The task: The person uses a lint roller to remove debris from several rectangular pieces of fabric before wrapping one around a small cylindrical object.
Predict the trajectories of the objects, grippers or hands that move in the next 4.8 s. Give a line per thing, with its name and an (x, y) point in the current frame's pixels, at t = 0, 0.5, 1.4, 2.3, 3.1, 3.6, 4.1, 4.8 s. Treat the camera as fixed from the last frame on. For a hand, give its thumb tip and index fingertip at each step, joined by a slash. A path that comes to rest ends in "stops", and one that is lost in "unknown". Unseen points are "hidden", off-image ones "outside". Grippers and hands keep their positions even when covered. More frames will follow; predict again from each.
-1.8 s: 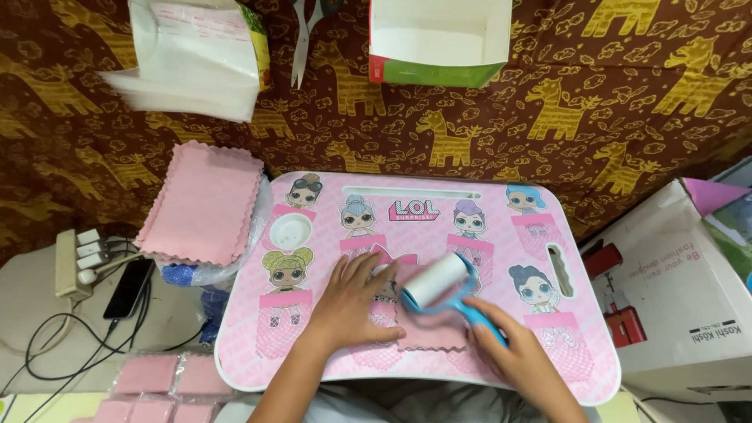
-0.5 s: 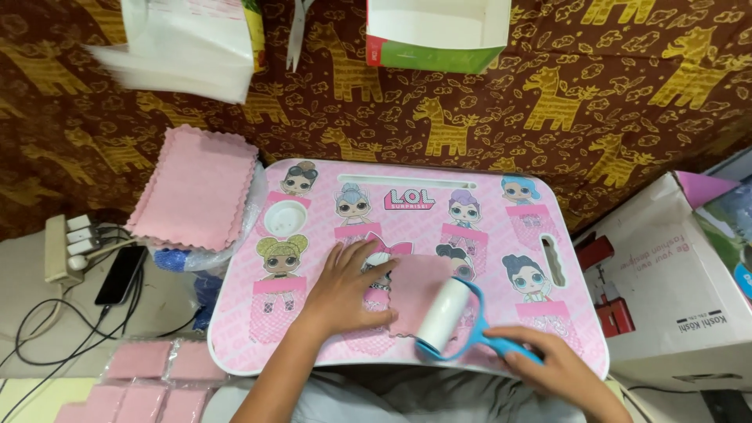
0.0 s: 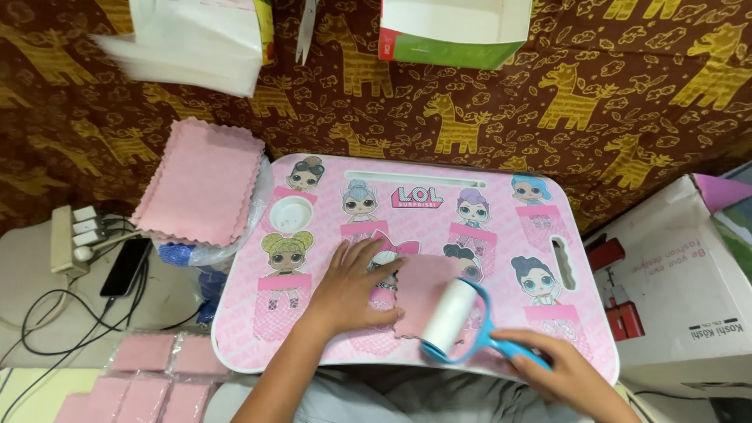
blue-handled lint roller: (461, 324) (442, 288) (461, 305) (451, 301) (464, 334) (463, 310) (447, 291) (483, 340)
pink zigzag-edged cloth: (423, 296) (429, 306) (425, 303) (429, 304) (428, 294) (422, 297) (429, 310) (428, 299)
left hand: (398, 314)/(403, 260) (399, 322)/(386, 241) (398, 325)/(398, 264) (400, 325)/(394, 250) (400, 324)/(402, 261) (400, 324)/(401, 261) (398, 325)/(394, 248) (400, 323)/(399, 264)
right hand: (517, 360)/(494, 339) (465, 333)/(459, 304) (468, 366)/(468, 330) (479, 354)/(468, 329) (481, 400)/(479, 367) (480, 376)/(476, 340) (473, 340)/(461, 311) (537, 387)/(516, 368)

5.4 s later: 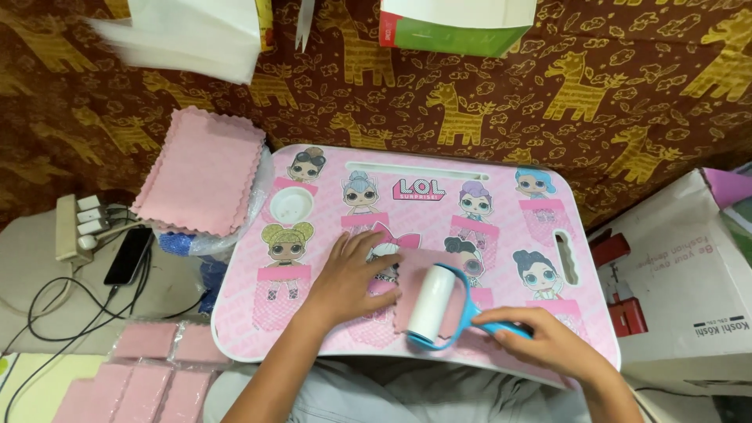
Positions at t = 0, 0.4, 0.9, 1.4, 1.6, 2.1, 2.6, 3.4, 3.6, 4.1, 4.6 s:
blue-handled lint roller: (444, 309) (446, 309) (473, 327) (432, 268) (428, 261) (472, 330) (464, 309) (467, 308) (472, 353) (544, 272) (544, 266)
pink zigzag-edged cloth: (416, 289) (420, 289) (429, 292) (425, 301) (422, 300) (432, 290) (427, 286) (429, 290) (432, 298) (442, 322) (436, 318)
left hand: (397, 295)/(399, 257) (399, 301)/(399, 258) (400, 301)/(401, 259) (398, 320)/(389, 234) (399, 319)/(389, 235) (402, 323)/(405, 261) (400, 327)/(404, 261) (401, 326)/(404, 261) (402, 305)/(399, 257) (456, 298)/(473, 289) (451, 296)/(460, 294)
right hand: (498, 337)/(474, 327) (497, 340)/(473, 329) (527, 368)/(504, 351) (453, 309)/(441, 286) (449, 302)/(440, 278) (492, 399)/(487, 366) (479, 375)/(474, 340) (482, 371)/(477, 336) (490, 418)/(485, 387) (548, 338)/(551, 309) (546, 325)/(545, 298)

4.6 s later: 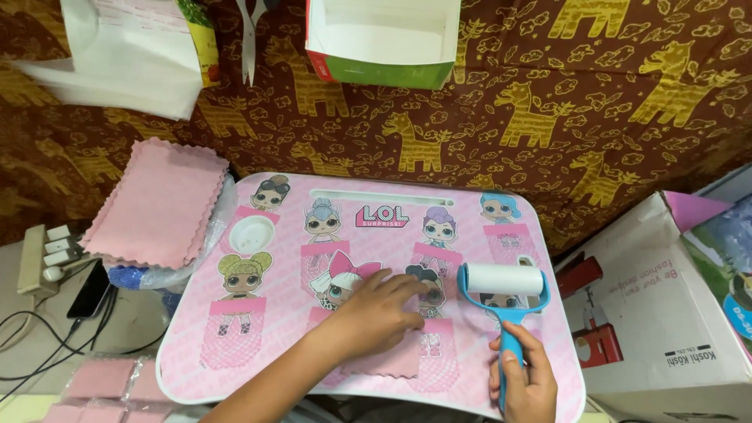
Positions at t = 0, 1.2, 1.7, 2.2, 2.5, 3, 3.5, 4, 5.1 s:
blue-handled lint roller: (505, 294) (467, 354) (388, 305) (437, 362) (415, 337) (432, 360) (386, 318) (442, 355) (436, 351)
pink zigzag-edged cloth: (391, 351) (392, 327) (380, 341) (388, 320) (392, 313) stops
left hand: (406, 328)/(416, 326) (339, 343)/(357, 315) (330, 333)/(336, 289) (342, 330)/(351, 305) (349, 323)/(361, 299) (357, 289)/(363, 287) (361, 283)/(362, 264) (367, 291)/(364, 267) (367, 290)/(363, 272)
right hand: (508, 357)/(508, 327) (511, 411)/(494, 387) (413, 341)/(403, 320) (468, 418)/(459, 393) (436, 397)/(431, 366) (463, 419)/(455, 392) (430, 350)/(411, 334) (486, 405)/(470, 383) (452, 416)/(450, 383)

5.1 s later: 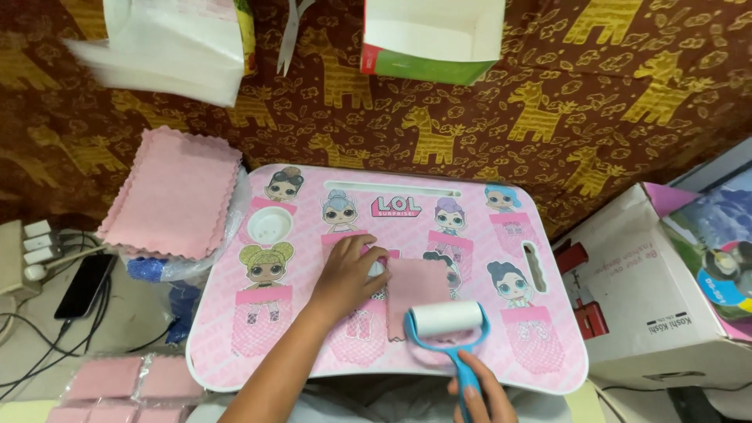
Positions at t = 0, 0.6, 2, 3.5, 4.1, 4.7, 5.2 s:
blue-handled lint roller: (450, 331) (448, 323) (406, 278) (449, 329) (456, 342) (400, 274) (459, 353)
pink zigzag-edged cloth: (417, 294) (417, 290) (422, 308) (409, 305) (415, 306) (410, 317) (415, 306)
left hand: (389, 274)/(384, 257) (388, 275)/(383, 256) (367, 259)/(378, 240) (387, 282)/(393, 258) (389, 281)/(385, 265) (363, 254)/(373, 246) (387, 283)/(391, 269)
right hand: (469, 389)/(463, 360) (470, 380)/(464, 351) (450, 290)/(430, 280) (501, 348)/(479, 339) (508, 371)/(486, 359) (424, 302)/(409, 286) (490, 413)/(478, 380)

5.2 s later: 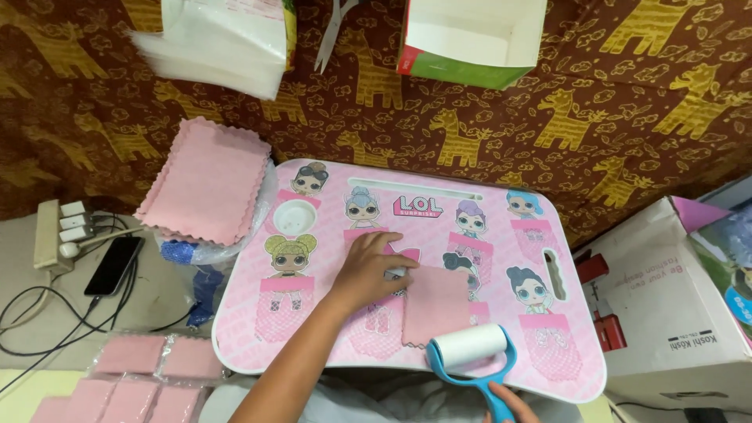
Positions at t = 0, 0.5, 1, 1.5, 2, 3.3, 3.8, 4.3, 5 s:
blue-handled lint roller: (474, 356) (454, 289) (501, 336) (573, 45) (473, 43) (463, 50) stops
pink zigzag-edged cloth: (436, 305) (434, 311) (437, 311) (448, 315) (445, 310) (428, 293) (419, 270) (420, 263) (423, 255)
left hand: (409, 281)/(414, 268) (408, 276)/(410, 267) (415, 288)/(413, 268) (418, 289)/(413, 273) (415, 281)/(406, 271) (403, 261)/(406, 246) (400, 245)/(400, 231) (396, 247)/(403, 237) (393, 264)/(403, 256)
right hand: (504, 418)/(492, 384) (467, 331)/(463, 303) (518, 407)/(515, 373) (575, 148)/(632, 108) (513, 52)/(511, 52) (448, 283)/(457, 248) (447, 252)/(444, 244) (448, 249)/(447, 239) (449, 267)/(447, 258)

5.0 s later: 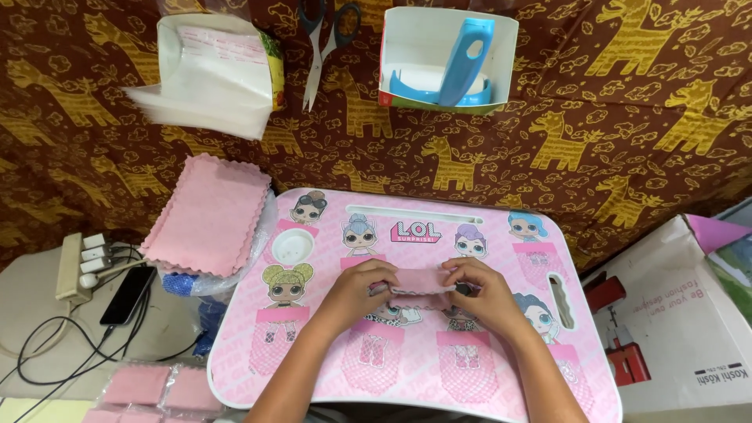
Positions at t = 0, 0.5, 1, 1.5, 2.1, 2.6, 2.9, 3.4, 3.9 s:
blue-handled lint roller: (449, 78) (449, 78) (449, 78) (449, 78) (449, 78) (449, 78) (449, 78) (494, 9) (479, 280)
pink zigzag-edged cloth: (419, 286) (422, 287) (421, 286) (415, 282) (402, 285) (416, 304) (417, 314) stops
left hand: (388, 296)/(398, 287) (391, 305)/(399, 298) (393, 311)/(400, 303) (387, 288)/(389, 284) (384, 278)/(383, 260) (393, 290)/(393, 279) (397, 298)/(395, 286) (390, 287)/(386, 282) (389, 291)/(387, 287)
right hand: (447, 297)/(445, 287) (452, 306)/(444, 297) (458, 303)/(445, 296) (443, 315)/(432, 302) (411, 342)/(401, 316) (451, 201)/(429, 182) (475, 109)/(418, 70) outside/(552, 9) (523, 342)/(506, 314)

